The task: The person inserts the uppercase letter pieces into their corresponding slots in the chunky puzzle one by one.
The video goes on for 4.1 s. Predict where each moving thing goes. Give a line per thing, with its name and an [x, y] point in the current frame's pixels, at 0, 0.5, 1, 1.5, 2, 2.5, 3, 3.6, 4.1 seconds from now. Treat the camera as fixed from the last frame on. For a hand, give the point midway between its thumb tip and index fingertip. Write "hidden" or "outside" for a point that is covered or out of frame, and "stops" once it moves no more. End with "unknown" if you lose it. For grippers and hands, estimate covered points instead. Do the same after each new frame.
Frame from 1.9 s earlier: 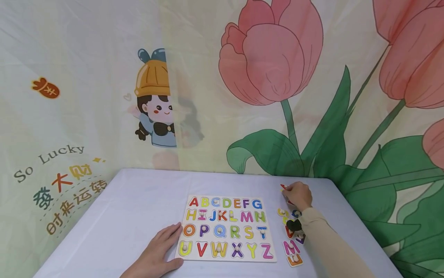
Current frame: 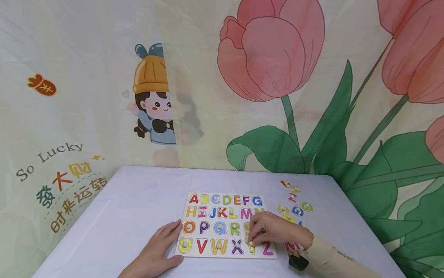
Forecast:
yellow letter S piece: [282, 209] [282, 209] [282, 209] [282, 209] [281, 209] [278, 208] [257, 207] [248, 228] [248, 229]
right hand: [248, 246] [249, 249] [262, 219] [284, 210] [282, 212] [279, 210] [257, 207] [246, 228] [245, 231]

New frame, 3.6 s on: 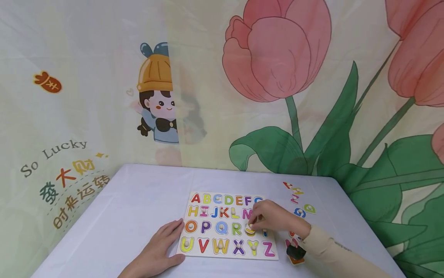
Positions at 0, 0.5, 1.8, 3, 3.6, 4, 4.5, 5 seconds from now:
red pointed letter piece: [288, 185] [288, 185] [288, 185] [286, 185] [287, 185] [287, 185] [276, 186] [242, 202]
right hand: [248, 229] [247, 232] [283, 184] [288, 187] [287, 187] [287, 186] [276, 185] [241, 204]

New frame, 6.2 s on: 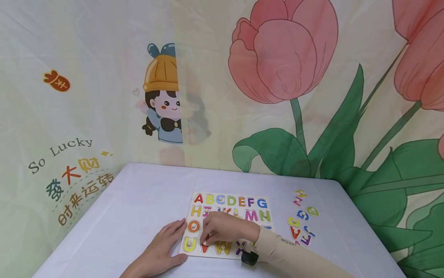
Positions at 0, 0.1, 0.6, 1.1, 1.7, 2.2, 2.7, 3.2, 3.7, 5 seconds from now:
yellow letter H piece: [301, 194] [301, 194] [301, 194] [301, 194] [300, 194] [300, 193] [299, 193] [281, 192] [249, 206] [195, 211]
right hand: [200, 247] [200, 247] [214, 231] [277, 200] [302, 196] [302, 195] [301, 194] [281, 193] [249, 207] [193, 210]

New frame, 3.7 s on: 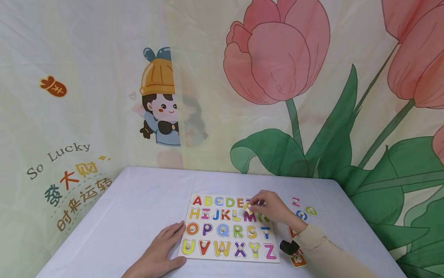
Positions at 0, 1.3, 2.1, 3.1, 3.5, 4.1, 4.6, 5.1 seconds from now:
yellow letter H piece: [248, 207] [194, 213] stops
pink letter Z piece: [296, 202] [296, 202] [296, 202] [296, 201] [296, 202] [284, 212] [272, 239] [270, 250]
right hand: [248, 208] [192, 213] [200, 210] [293, 201] [294, 203] [283, 213] [270, 242] [266, 254]

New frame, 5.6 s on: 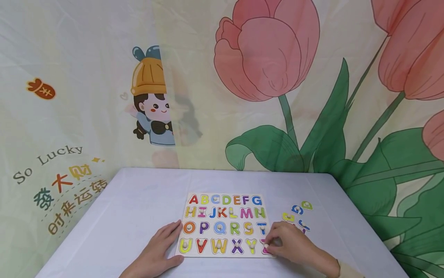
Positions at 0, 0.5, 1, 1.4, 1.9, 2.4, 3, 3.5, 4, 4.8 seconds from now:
yellow letter B piece: [289, 217] [289, 217] [289, 217] [286, 216] [284, 216] [256, 216] [219, 200] [206, 199] stops
right hand: [263, 251] [262, 252] [282, 220] [289, 219] [284, 217] [255, 216] [218, 200] [204, 198] [201, 199] [222, 193]

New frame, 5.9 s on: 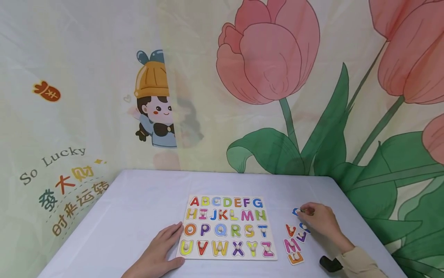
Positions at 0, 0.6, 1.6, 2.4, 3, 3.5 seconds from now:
blue letter G piece: [297, 212] [296, 211] [269, 202] [258, 202] stops
right hand: [299, 214] [298, 214] [267, 202] [256, 202] [254, 203] [269, 189]

